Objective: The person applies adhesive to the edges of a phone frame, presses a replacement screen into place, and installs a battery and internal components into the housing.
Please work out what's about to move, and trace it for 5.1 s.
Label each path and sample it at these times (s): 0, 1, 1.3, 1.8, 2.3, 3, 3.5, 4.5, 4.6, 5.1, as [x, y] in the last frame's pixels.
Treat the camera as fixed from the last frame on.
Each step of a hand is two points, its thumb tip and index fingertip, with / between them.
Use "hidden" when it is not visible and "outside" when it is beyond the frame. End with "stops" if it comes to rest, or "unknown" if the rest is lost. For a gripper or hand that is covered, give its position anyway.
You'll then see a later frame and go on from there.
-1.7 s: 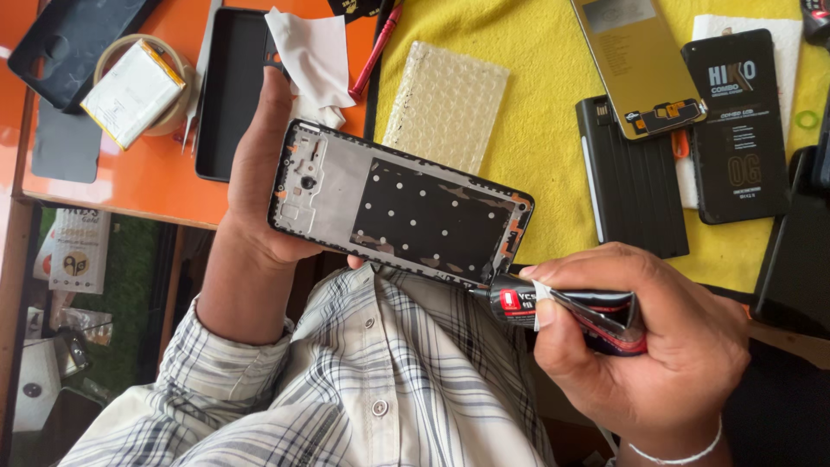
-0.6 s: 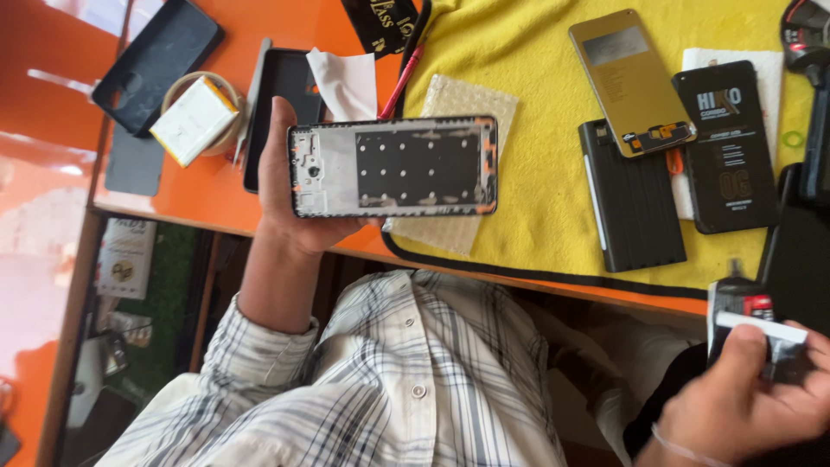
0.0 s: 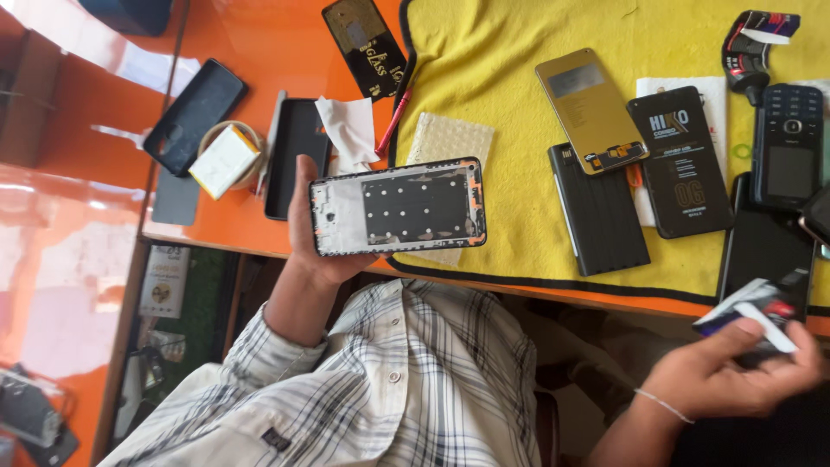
phone frame housing: [398, 208] [411, 193] [429, 203] [442, 202] [443, 214] [402, 202] [390, 203] [382, 209] [378, 210] [383, 221]
black and red adhesive tube: [755, 319] [777, 279] stops
replacement screen with gold back: [591, 112] [591, 112] [591, 112] [591, 112] [591, 112] [591, 112] [580, 100] [450, 143] [443, 138] [456, 151]
left hand: [298, 156]/[387, 170] [300, 154]/[400, 161] [299, 170]/[418, 172] [283, 193]/[424, 191] [317, 151]/[434, 153] [358, 133]/[432, 128] [334, 123]/[422, 116] [306, 122]/[418, 118] [299, 124]/[414, 117] [304, 125]/[432, 128]
right hand: [753, 332]/[781, 328] [771, 353]/outside [506, 241]/[458, 194] [557, 208]/[465, 179] [566, 185]/[454, 175] [507, 166]/[486, 171] [543, 113]/[617, 93] [467, 165]/[485, 126] [469, 193]/[478, 160] [490, 192]/[468, 165]

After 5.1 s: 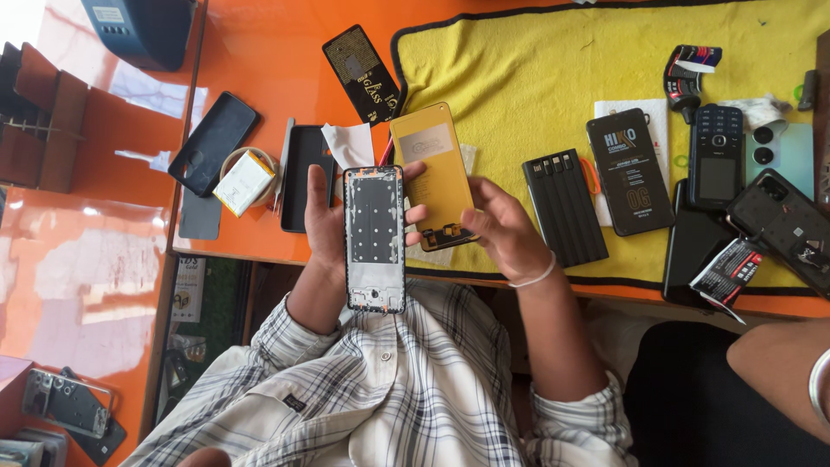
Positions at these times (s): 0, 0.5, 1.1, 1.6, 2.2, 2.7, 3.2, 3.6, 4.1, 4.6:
phone frame housing: [375, 239] [369, 234] [358, 209] [339, 212] [338, 207] [339, 206] [338, 204] [335, 205] [327, 211] [311, 208]
replacement screen with gold back: [434, 176] [450, 164] [436, 181] [336, 183] [337, 182] [340, 188] [339, 191] [336, 193] [325, 201] [308, 201]
left hand: [306, 164]/[412, 159] [288, 170]/[396, 157] [291, 156]/[364, 133] [277, 147]/[352, 122] [278, 146]/[339, 116] [271, 152]/[337, 118] [265, 157]/[336, 116] [260, 163]/[338, 122] [237, 186]/[316, 130] [220, 191]/[298, 128]
right hand: [463, 210]/[446, 187] [499, 159]/[450, 134] [443, 216]/[440, 138] [316, 236]/[319, 150] [321, 231]/[327, 143] [321, 235]/[330, 159] [322, 238]/[335, 164] [324, 241]/[332, 172] [321, 257]/[324, 195] [315, 260]/[310, 198]

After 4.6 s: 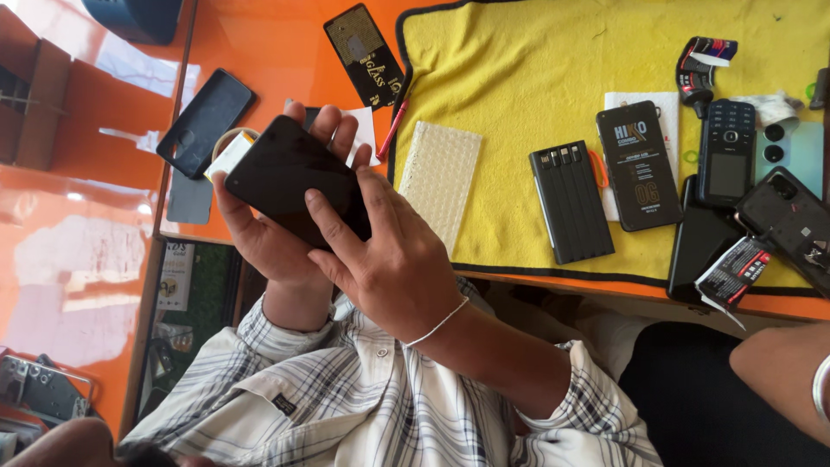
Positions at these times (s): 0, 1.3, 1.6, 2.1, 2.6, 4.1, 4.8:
phone frame housing: [309, 200] [303, 199] [312, 199] [331, 206] [330, 199] [367, 229] [363, 237]
replacement screen with gold back: [306, 193] [300, 194] [310, 195] [331, 204] [330, 197] [367, 227] [363, 237]
left hand: [213, 180]/[297, 115] [210, 181]/[293, 125] [226, 166]/[309, 115] [258, 140]/[328, 104] [258, 133]/[318, 114] [330, 220]/[350, 161] [328, 199]/[338, 166]
right hand: [311, 255]/[308, 190] [305, 262]/[301, 192] [295, 276]/[307, 187] [369, 258]/[363, 254] [362, 266]/[360, 255] [391, 289]/[374, 273] [391, 290]/[383, 281]

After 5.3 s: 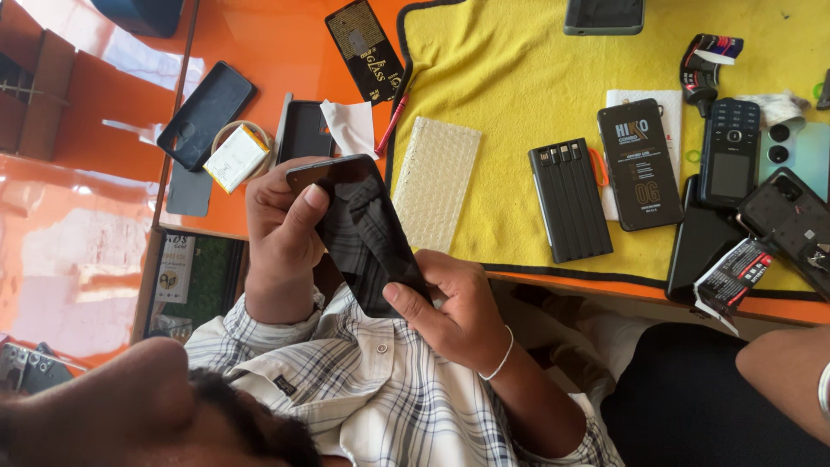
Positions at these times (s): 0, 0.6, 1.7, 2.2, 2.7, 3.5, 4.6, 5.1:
phone frame housing: [363, 235] [353, 196] [367, 247] [375, 253] [408, 193] [423, 185] [399, 206] [398, 200]
replacement screen with gold back: [363, 235] [350, 196] [367, 247] [375, 256] [408, 193] [423, 185] [399, 206] [398, 200]
left hand: [316, 192]/[334, 166] [302, 170]/[316, 146] [353, 238]/[350, 200] [349, 238]/[358, 200] [389, 152]/[404, 136] [398, 236]/[403, 209] [379, 205]/[388, 185] [377, 200]/[387, 179]
right hand: [389, 289]/[403, 296] [382, 255]/[387, 224] [386, 234]/[402, 171] [378, 206]/[381, 172] [415, 223]/[412, 216] [428, 215]/[420, 204] [726, 349]/[755, 343] [734, 365]/[795, 402]

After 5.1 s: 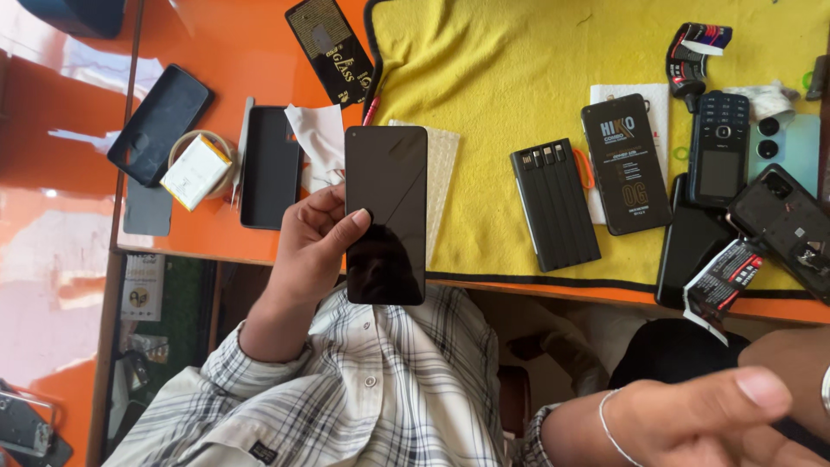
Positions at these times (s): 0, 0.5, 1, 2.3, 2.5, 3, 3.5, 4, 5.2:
phone frame housing: [386, 215] [395, 208] [397, 205] [425, 180] [426, 189] [431, 198] [427, 197] [423, 200] [377, 209]
replacement screen with gold back: [386, 215] [395, 208] [397, 205] [425, 180] [426, 189] [433, 198] [427, 197] [423, 200] [377, 209]
left hand: [363, 218]/[373, 192] [369, 209]/[379, 189] [369, 212]/[381, 184] [334, 266]/[360, 183] [369, 278]/[344, 213] [360, 260]/[358, 222] [360, 254]/[363, 223] [355, 251]/[362, 219] [355, 239]/[372, 217]
right hand: [762, 399]/[825, 432] [684, 356]/[809, 390] [437, 264]/[458, 211] [406, 243]/[421, 185] [402, 246]/[424, 184] [401, 262]/[419, 201] [395, 260]/[413, 193] [392, 261]/[418, 204] [376, 276]/[393, 240]

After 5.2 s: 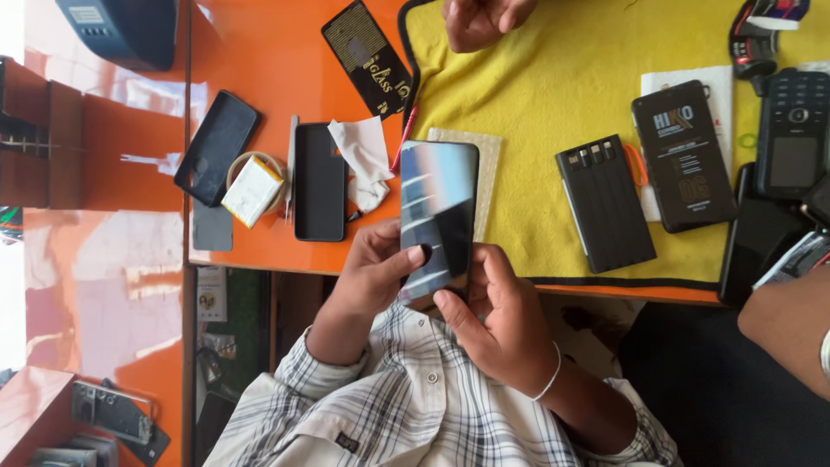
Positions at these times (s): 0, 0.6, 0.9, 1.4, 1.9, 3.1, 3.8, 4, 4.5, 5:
phone frame housing: [437, 224] [421, 253] [421, 252] [415, 250] [436, 275] [390, 215] [376, 223] [382, 227] [377, 226] [369, 244]
replacement screen with gold back: [437, 224] [421, 253] [421, 252] [415, 250] [436, 277] [385, 218] hidden hidden hidden hidden
left hand: [416, 255]/[431, 231] [397, 234]/[402, 204] [395, 235]/[403, 205] [395, 237]/[398, 191] [421, 269]/[422, 226] [351, 200]/[363, 145] [343, 232]/[404, 164] [349, 237]/[411, 168] [346, 231]/[417, 168] [338, 244]/[406, 179]
right hand: [442, 293]/[455, 255] [452, 312]/[441, 272] [453, 306]/[439, 276] [444, 286]/[444, 283] [447, 237]/[453, 191] [437, 271]/[449, 255] [455, 296]/[463, 284] [444, 300]/[451, 279] [429, 311]/[437, 289] [420, 343]/[430, 312]

